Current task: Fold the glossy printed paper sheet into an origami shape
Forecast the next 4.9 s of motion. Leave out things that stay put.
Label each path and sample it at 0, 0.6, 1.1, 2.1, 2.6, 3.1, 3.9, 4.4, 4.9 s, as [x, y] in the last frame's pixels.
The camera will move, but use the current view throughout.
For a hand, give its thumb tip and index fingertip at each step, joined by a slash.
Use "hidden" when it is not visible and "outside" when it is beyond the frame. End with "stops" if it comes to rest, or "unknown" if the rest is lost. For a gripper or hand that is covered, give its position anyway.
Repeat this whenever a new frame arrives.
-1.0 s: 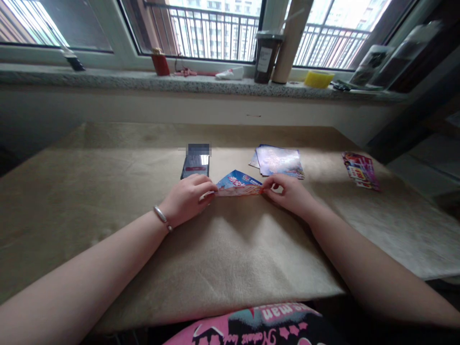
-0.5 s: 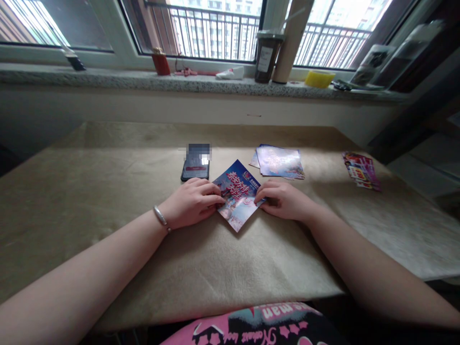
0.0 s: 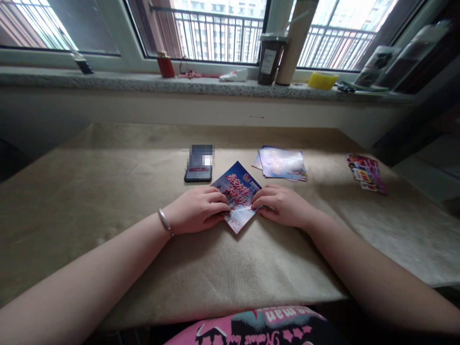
glossy printed paper sheet: [238, 196] [236, 192] [236, 189] [234, 189] [236, 186] stops
left hand: [226, 216]/[232, 211] [226, 215]/[227, 215] [235, 219]/[227, 217] [225, 199]/[219, 203] [226, 206]/[231, 203] [228, 210]/[231, 208] [228, 209]/[227, 207] [227, 208]/[230, 204] [230, 209]/[234, 201]
right hand: [260, 210]/[253, 211] [255, 212]/[252, 214] [255, 208]/[251, 211] [248, 206]/[241, 206] [251, 203]/[245, 204] stops

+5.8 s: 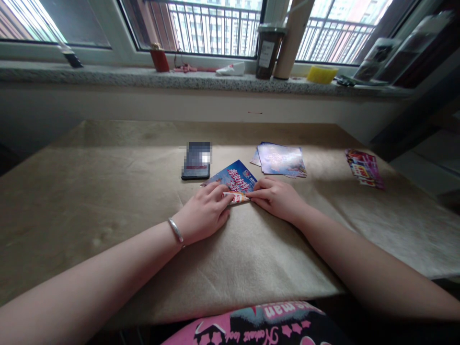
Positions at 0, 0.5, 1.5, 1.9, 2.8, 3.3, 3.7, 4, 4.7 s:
left hand: [231, 209]/[235, 197] [236, 220]/[239, 197] stops
right hand: [251, 199]/[245, 198] [251, 200]/[248, 199] [250, 203]/[245, 205] [251, 204]/[243, 205] [264, 201]/[258, 205] [272, 198]/[265, 203] [278, 196]/[272, 201] [280, 196]/[272, 201] [273, 193]/[266, 196]

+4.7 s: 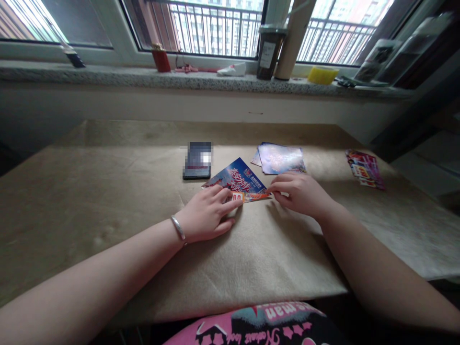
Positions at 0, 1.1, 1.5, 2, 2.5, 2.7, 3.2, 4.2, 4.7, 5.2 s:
glossy printed paper sheet: [240, 182] [238, 181] [239, 183] [239, 184] [239, 184] [238, 186] [240, 188] [247, 190] [250, 193] [251, 198]
left hand: [235, 220]/[243, 202] [235, 217]/[243, 203] [229, 214]/[237, 207] [225, 214]/[232, 210] [223, 215]/[226, 214] [222, 215]/[224, 214] [217, 215]/[220, 217] [230, 218]/[242, 208] [229, 217]/[241, 208] [226, 209]/[236, 203]
right hand: [273, 193]/[267, 196] [254, 204]/[245, 206] [256, 204]/[247, 206] [257, 205]/[247, 207] [260, 204]/[250, 208] [263, 204]/[254, 208] [275, 201]/[267, 204] [271, 187]/[261, 180] [262, 193]/[254, 178] [266, 189]/[261, 184]

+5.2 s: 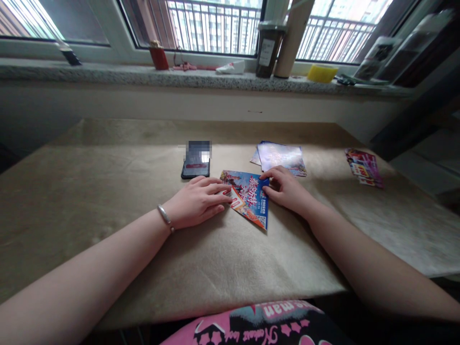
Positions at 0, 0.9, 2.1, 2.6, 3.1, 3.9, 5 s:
glossy printed paper sheet: [249, 196] [244, 184] [242, 186] [251, 189] stops
left hand: [224, 207]/[234, 201] [229, 218]/[238, 200] [224, 206]/[232, 199] [227, 213]/[237, 203] [225, 211]/[239, 199] [230, 215]/[240, 203] [231, 215]/[240, 204]
right hand: [265, 187]/[260, 181] [260, 185]/[254, 182] [254, 204]/[248, 205] [260, 201]/[266, 205] [261, 193]/[264, 197] [262, 188]/[265, 191] [263, 187]/[264, 186]

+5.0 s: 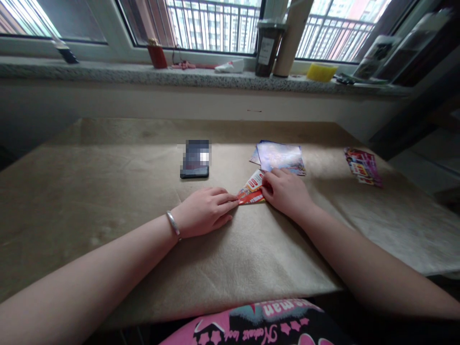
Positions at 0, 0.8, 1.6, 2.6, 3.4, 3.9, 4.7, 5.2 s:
left hand: [232, 215]/[241, 204] [229, 213]/[241, 206] [230, 211]/[237, 211] [231, 213]/[238, 208] [227, 209]/[231, 210] [223, 209]/[229, 210] [227, 215]/[239, 207] [228, 214]/[238, 208]
right hand: [263, 187]/[265, 186] [244, 197]/[248, 197] [242, 198]/[247, 197] [241, 198]/[245, 197] [242, 199]/[247, 197] [243, 199]/[247, 198] [243, 202]/[240, 205] [245, 205]/[241, 207]

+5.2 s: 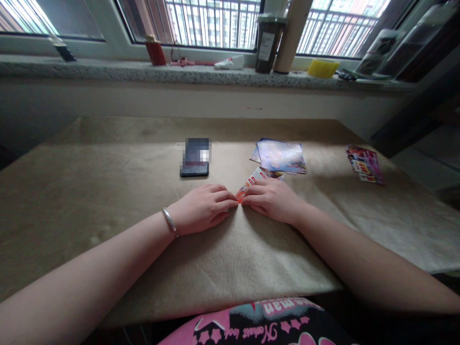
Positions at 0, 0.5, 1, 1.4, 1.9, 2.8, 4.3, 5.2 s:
left hand: [229, 213]/[240, 206] [230, 212]/[240, 206] [229, 210]/[236, 208] [226, 211]/[235, 209] [222, 208]/[227, 205] [223, 206]/[225, 207] [220, 208]/[223, 208] [220, 207]/[221, 209]
right hand: [247, 203]/[242, 206] [252, 202]/[247, 205] [253, 201]/[249, 205] [260, 200]/[255, 204] [248, 202]/[245, 204] [263, 199]/[259, 206] [284, 198]/[279, 204] [273, 195]/[271, 191]

